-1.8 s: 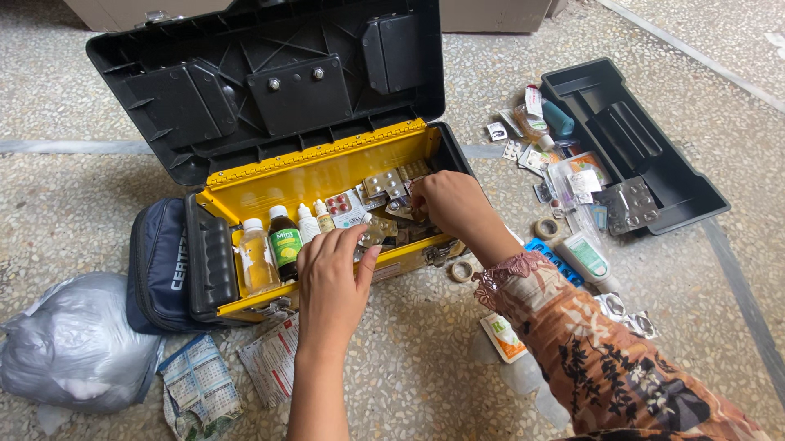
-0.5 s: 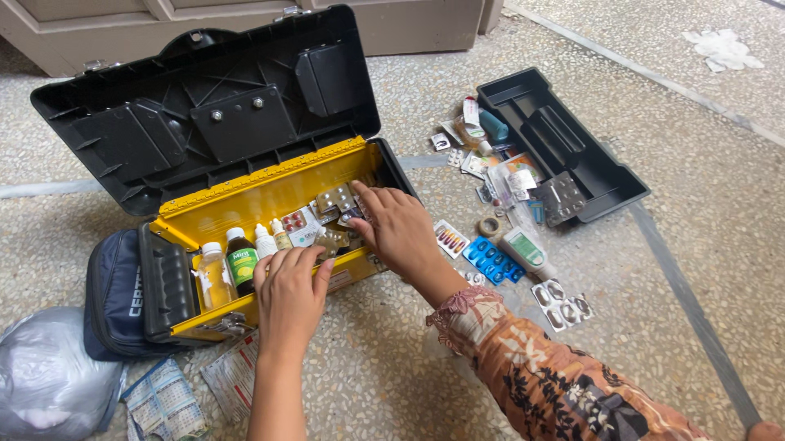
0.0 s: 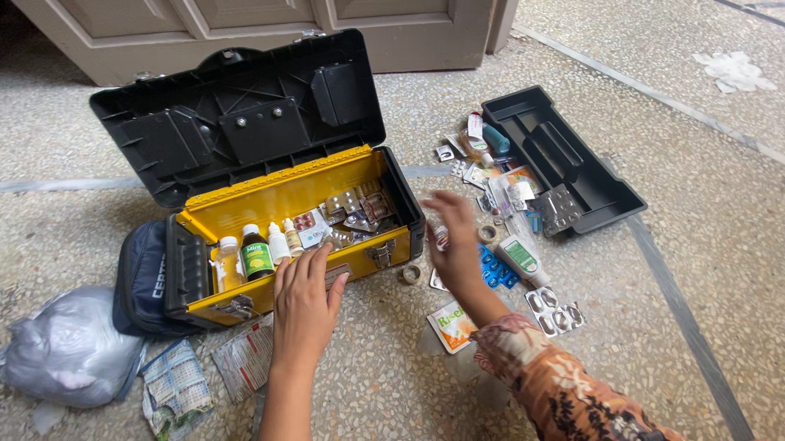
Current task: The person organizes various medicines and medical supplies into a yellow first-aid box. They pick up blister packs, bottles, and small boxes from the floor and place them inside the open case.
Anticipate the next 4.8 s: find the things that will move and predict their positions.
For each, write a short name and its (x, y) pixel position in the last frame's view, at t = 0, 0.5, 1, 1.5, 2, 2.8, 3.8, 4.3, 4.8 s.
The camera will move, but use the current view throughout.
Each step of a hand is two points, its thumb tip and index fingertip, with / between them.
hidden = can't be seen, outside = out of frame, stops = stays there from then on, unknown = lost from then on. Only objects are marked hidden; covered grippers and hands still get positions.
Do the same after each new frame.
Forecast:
red and yellow capsule blister pack: (438, 233) (443, 240) (443, 207) (339, 195) (323, 213) (315, 231) stops
blue blister pack: (497, 268) (497, 268) (497, 268) (497, 268) (497, 268) (497, 268) (475, 261) (474, 252) (377, 180)
left hand: (344, 272)/(324, 245) (300, 297)/(276, 274) (292, 256)/(274, 239) (291, 255)/(277, 240) (292, 253)/(277, 237) (308, 258)/(295, 241) (318, 259)/(305, 242) (313, 256)/(300, 240) (310, 254)/(297, 239)
right hand: (427, 226)/(422, 206) (450, 259)/(460, 241) (450, 222)/(462, 219) (350, 201)/(368, 185) (331, 221)/(341, 207) (364, 202)/(366, 197) (475, 279)/(492, 256) (470, 265)/(487, 253) (382, 200)/(401, 173)

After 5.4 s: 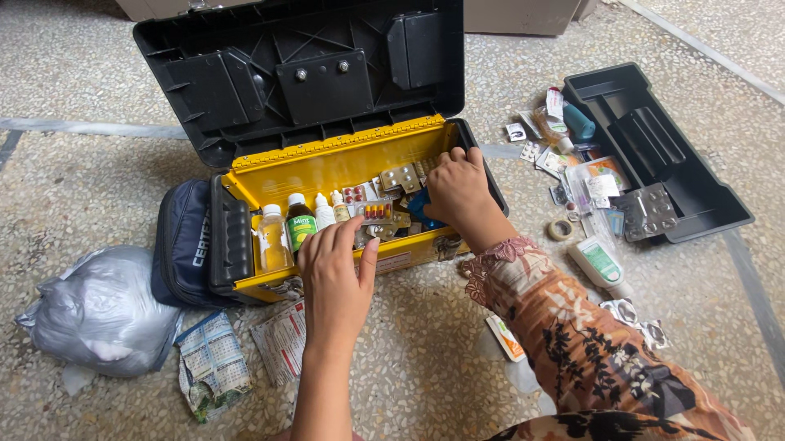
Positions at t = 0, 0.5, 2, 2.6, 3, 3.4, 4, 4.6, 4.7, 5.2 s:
long silver blister pack of round tablets: hidden hidden (559, 227) (373, 190) (361, 190) (361, 186) stops
clear syringe packet: (585, 203) (585, 203) (585, 203) (585, 203) (585, 203) (585, 203) (585, 203) (580, 181) (581, 180) (550, 218)
orange and white sachet: (604, 176) (604, 176) (604, 176) (604, 176) (604, 176) (604, 176) (604, 176) (594, 171) (590, 173) (545, 196)
left hand: (375, 239)/(358, 218) (376, 241)/(358, 222) (377, 245)/(362, 227) (371, 239)/(356, 222) (370, 239)/(356, 221) (370, 238)/(356, 223) (385, 248)/(369, 232) stops
right hand: (429, 212)/(445, 188) (429, 176)/(437, 172) (551, 219)/(559, 217) (384, 169)/(383, 169) (378, 172)/(376, 173) (388, 170)/(384, 172) (493, 193)/(484, 181) (567, 201)/(601, 162) (563, 206)/(586, 175) (543, 214)/(549, 186)

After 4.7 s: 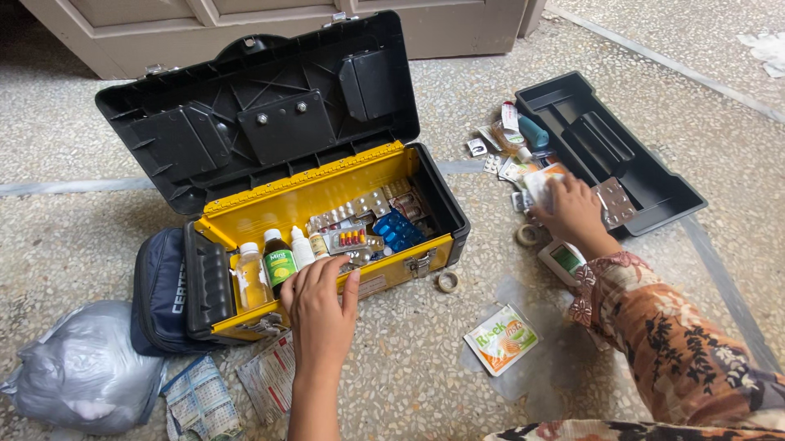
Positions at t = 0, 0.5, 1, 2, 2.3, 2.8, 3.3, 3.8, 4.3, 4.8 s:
small white blister pack: hidden hidden hidden (485, 130) (485, 130) (480, 143) (491, 192) (485, 196) (488, 181) (411, 175)
silver blister pack of large tablets: hidden (521, 217) (507, 232) stops
large gray blister pack with white back: (614, 202) (614, 202) (608, 203) hidden hidden hidden (590, 237) stops
clear syringe packet: (540, 189) (505, 231) (500, 246) stops
orange and white sachet: (549, 180) (503, 209) (489, 230) stops
blue razor: hidden (550, 175) (547, 165) (506, 217) stops
single-tablet foil piece: (476, 147) (476, 147) (476, 147) (476, 147) (474, 141) (463, 151) (475, 212) stops
right hand: (533, 213)/(550, 181) (513, 223)/(515, 195) (523, 202)/(530, 169) (485, 181)/(486, 150) (474, 171)/(470, 143) (466, 187)/(464, 157) (483, 228)/(481, 212) (493, 209)/(492, 189) (502, 174)/(499, 168) (431, 182)/(423, 167)

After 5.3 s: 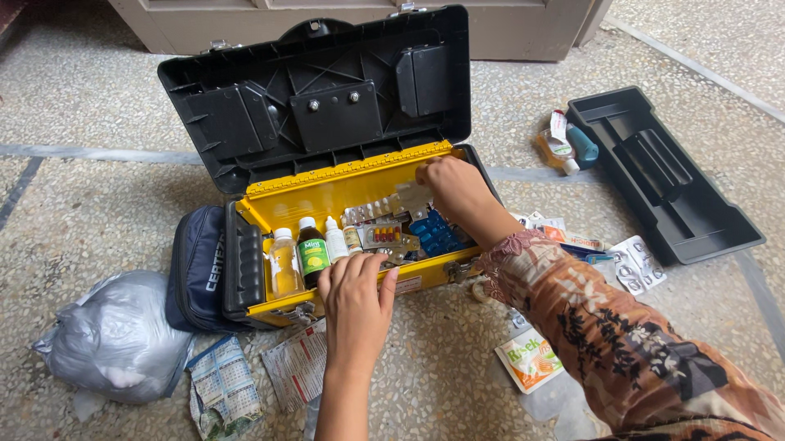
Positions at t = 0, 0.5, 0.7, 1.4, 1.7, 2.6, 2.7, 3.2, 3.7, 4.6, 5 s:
silver blister pack of large tablets: (538, 272) (538, 272) (538, 272) (538, 272) (535, 270) (588, 245) (580, 237) (422, 199) (389, 214) (379, 212) (373, 216)
left hand: (395, 269)/(381, 255) (395, 268)/(382, 256) (395, 269)/(382, 256) (395, 269)/(381, 256) (393, 269)/(381, 256) (393, 267)/(381, 256) (393, 267)/(381, 256) (371, 261)/(360, 253) stops
right hand: (439, 186)/(424, 181) (429, 205)/(424, 207) (433, 200)/(432, 202) (552, 244)/(543, 230) (523, 274)/(536, 243) (614, 244)/(584, 238) (598, 232)/(576, 226) (428, 200)/(433, 185) (395, 205)/(390, 195) (397, 192)/(377, 190) (419, 202)/(408, 200)

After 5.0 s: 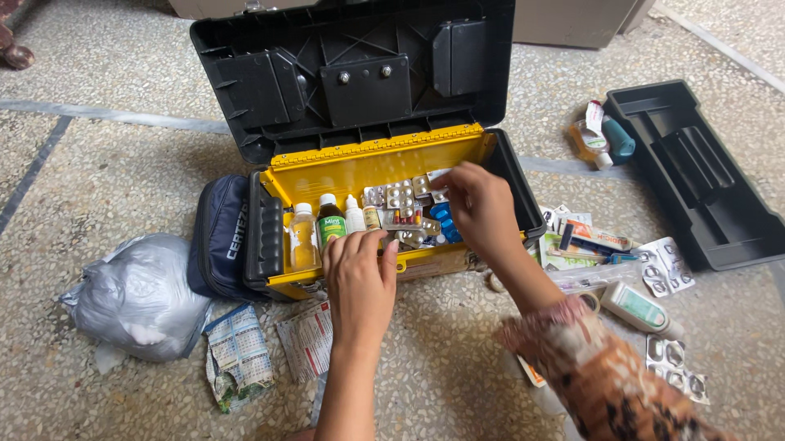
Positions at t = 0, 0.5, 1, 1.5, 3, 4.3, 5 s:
silver sachet with red print: (307, 341) (331, 341) (335, 347) (389, 251) (409, 189) (375, 183) (342, 339)
left hand: (395, 241)/(383, 234) (262, 252)/(257, 242) (267, 252)/(259, 243) (353, 263)/(349, 252) (264, 262)/(260, 255) (304, 244)/(290, 233) (271, 244)/(284, 239)
right hand: (449, 188)/(438, 184) (352, 356)/(334, 321) (353, 339)/(353, 319) (397, 251)/(402, 202) (411, 174)/(418, 176) (385, 169)/(376, 168) (346, 327)/(330, 325)

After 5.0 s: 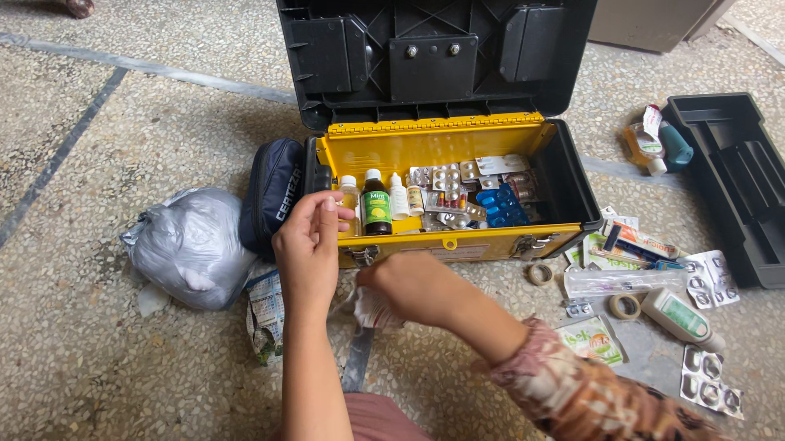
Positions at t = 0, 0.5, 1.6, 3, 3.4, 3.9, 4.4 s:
silver sachet with red print: (378, 304) (347, 318) (338, 293) stops
beige tape roll: (624, 306) (624, 306) (625, 311) (521, 154) (529, 156) stops
thin beige tape roll: (540, 273) (540, 273) (540, 273) (540, 273) (540, 273) (540, 272) (549, 193)
left hand: (331, 200)/(341, 198) (329, 200)/(332, 192) (441, 236)/(430, 221) (429, 211)/(417, 222) stops
right hand: (385, 292)/(369, 288) (369, 312)/(345, 297) (618, 315)/(617, 306) (523, 144)/(522, 146) (600, 204)/(604, 202) (535, 287)/(536, 273) (551, 200)/(552, 196)

